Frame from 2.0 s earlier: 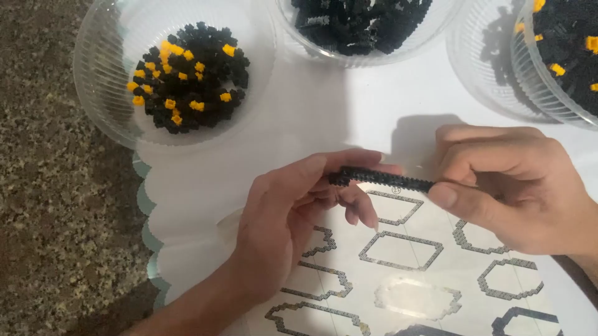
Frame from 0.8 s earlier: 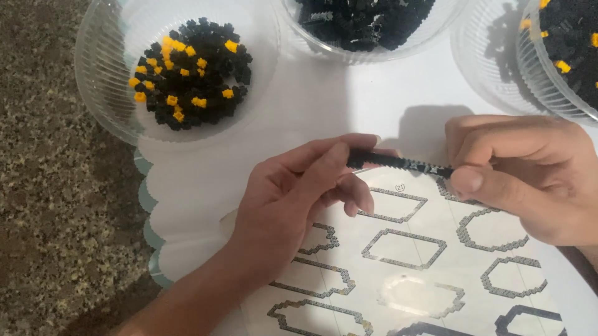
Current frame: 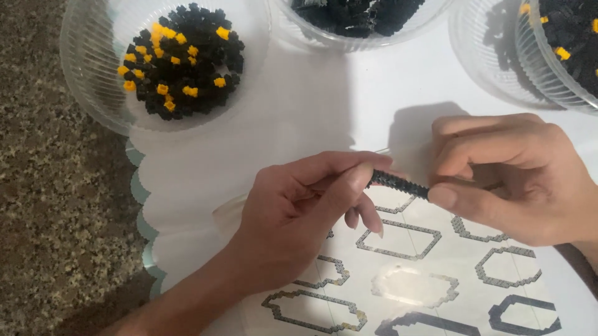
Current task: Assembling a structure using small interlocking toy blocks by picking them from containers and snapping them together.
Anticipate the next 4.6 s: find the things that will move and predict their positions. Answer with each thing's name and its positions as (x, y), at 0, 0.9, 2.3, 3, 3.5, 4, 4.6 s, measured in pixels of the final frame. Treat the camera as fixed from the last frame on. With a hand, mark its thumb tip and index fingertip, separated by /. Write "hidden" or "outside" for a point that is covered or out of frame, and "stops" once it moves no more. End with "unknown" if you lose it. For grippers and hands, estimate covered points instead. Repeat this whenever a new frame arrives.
long black block strip: (427, 193) (422, 196) (360, 162) (418, 227) (425, 217) (440, 219) (431, 220)
left hand: (360, 174)/(392, 168) (363, 194)/(393, 177) (308, 151)/(335, 139) (351, 189)/(370, 180) (387, 211)/(403, 200) (366, 219)/(403, 206) (370, 217)/(401, 207)

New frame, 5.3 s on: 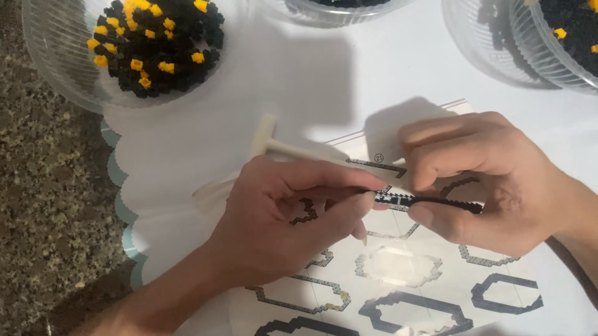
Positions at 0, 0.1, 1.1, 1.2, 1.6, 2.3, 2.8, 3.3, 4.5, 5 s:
long black block strip: (411, 201) (411, 201) (398, 200) (399, 200) (398, 204) (407, 198) (406, 196) (397, 190) (389, 196) (402, 199)
left hand: (365, 201)/(382, 189) (367, 202)/(383, 190) (356, 196)/(375, 187) (356, 198)/(376, 187) (357, 203)/(378, 189) (349, 188)/(369, 175) (346, 188)/(369, 173) (342, 178)/(366, 169) (356, 194)/(371, 178) (354, 198)/(368, 179)
right hand: (406, 203)/(442, 210) (405, 203)/(443, 210) (422, 201)/(429, 208) (423, 202)/(431, 207) (410, 191)/(416, 206) (449, 192)/(429, 202) (450, 198)/(439, 206) (435, 190)/(430, 196) (421, 193)/(430, 198) (478, 146)/(457, 195)

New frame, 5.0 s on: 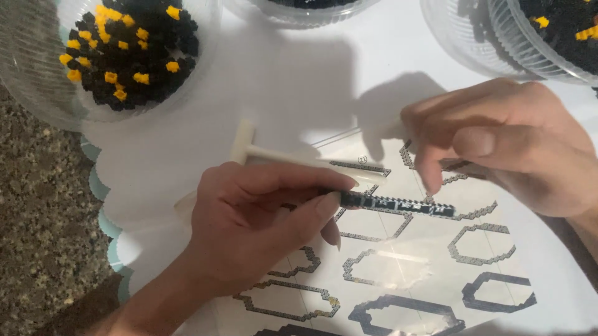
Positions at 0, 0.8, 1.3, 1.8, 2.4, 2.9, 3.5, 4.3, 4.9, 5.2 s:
long black block strip: (381, 203) (378, 163) (306, 202) (284, 188) (283, 192) (281, 186) (280, 184) (274, 182) stops
small black block: hidden hidden (374, 204) (429, 116) (405, 137) (387, 152) (378, 176) (361, 174) (368, 168) (366, 172)
left hand: (332, 204)/(347, 183) (291, 169)/(330, 139) (352, 211)/(363, 187) (337, 197)/(355, 184) (335, 199)/(352, 189) (331, 191)/(349, 177) (324, 189)/(346, 178) (319, 184)/(354, 181) (321, 182)/(350, 171) (319, 184)/(348, 172)
right hand: (454, 146)/(439, 196) (421, 194)/(430, 185) (367, 210)/(382, 183) (439, 129)/(381, 90) (393, 169)/(385, 152) (389, 164)/(379, 148) (386, 195)/(380, 164) (367, 199)/(375, 168) (381, 183)/(368, 164) (378, 183)/(364, 166)

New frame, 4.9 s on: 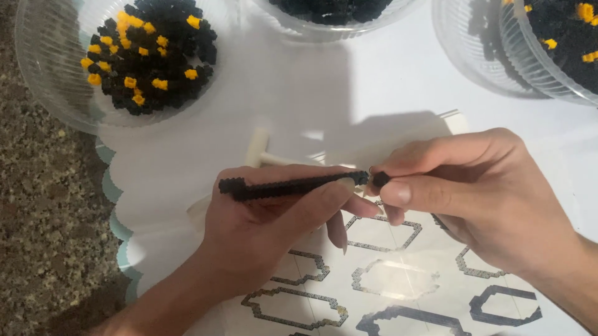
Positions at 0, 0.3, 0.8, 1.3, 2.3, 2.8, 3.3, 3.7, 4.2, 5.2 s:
long black block strip: (293, 187) (294, 188) (296, 191) (296, 191) (296, 199) (293, 192) (298, 193) (299, 193) (302, 194) (321, 205)
small black block: (380, 179) (379, 182) (377, 184) (377, 182) (373, 188) (375, 196) (379, 195) (376, 196) (375, 198) (396, 201)
left hand: (339, 192)/(366, 181) (337, 194)/(364, 183) (341, 195)/(366, 186) (341, 194)/(366, 185) (344, 199)/(366, 199) (341, 198)/(362, 202) (349, 202)/(357, 193) (348, 205)/(354, 196) (345, 203)/(354, 197) (342, 211)/(364, 198)
right hand: (393, 194)/(380, 175) (390, 194)/(377, 177) (392, 195)/(380, 184) (390, 193)/(382, 186) (380, 203)/(372, 186) (387, 219)/(381, 189) (391, 206)/(388, 181) (387, 213)/(377, 185) (385, 207)/(379, 190) (394, 201)/(410, 195)

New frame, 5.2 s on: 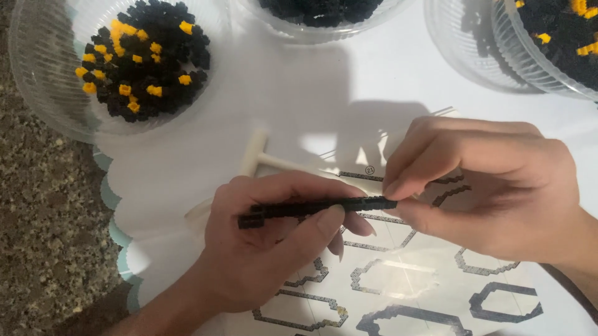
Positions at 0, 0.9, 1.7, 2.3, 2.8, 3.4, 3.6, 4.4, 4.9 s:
long black block strip: (315, 208) (312, 205) (297, 208) (302, 211) (292, 205) (275, 195) (272, 191) stops
short black block piece: hidden hidden hidden hidden outside (396, 185) (379, 189) (372, 195) (371, 195)
left hand: (336, 215)/(358, 200) (343, 214)/(358, 207) (359, 229)/(361, 218) (363, 229)/(357, 246) (351, 223)/(362, 218) (334, 203)/(351, 201) (327, 198)/(348, 193) stops
right hand: (388, 202)/(404, 197) (376, 213)/(387, 187) (500, 158)/(496, 123) outside outside (408, 194)/(400, 180) (399, 188)/(380, 177) (389, 195)/(377, 190) (390, 194)/(380, 183)

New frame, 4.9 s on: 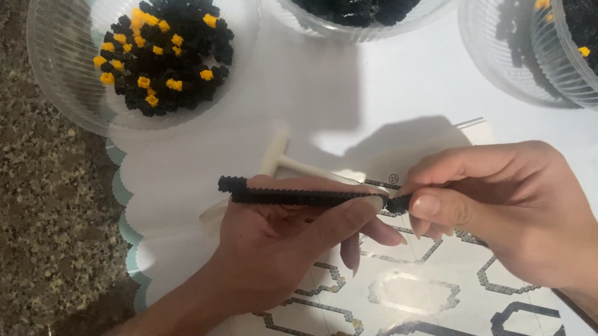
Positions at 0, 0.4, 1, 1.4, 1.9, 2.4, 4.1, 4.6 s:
long black block strip: (303, 197) (299, 198) (294, 198) (295, 196) (304, 199) (306, 197) (289, 200) (283, 200)
short black block piece: (398, 204) (390, 200) (381, 195) (381, 194) (401, 214) (405, 223) hidden hidden
left hand: (361, 209)/(380, 204) (361, 206)/(382, 207) (360, 201)/(376, 210) (361, 207)/(374, 203) (373, 221)/(380, 206) (377, 233)/(380, 215) (377, 212)/(398, 204) (372, 215)/(393, 204)
right hand: (419, 205)/(407, 193) (406, 199)/(398, 203) (394, 195)/(389, 207) (393, 195)/(392, 213) (404, 233)/(401, 197) (411, 244)/(403, 226) unknown

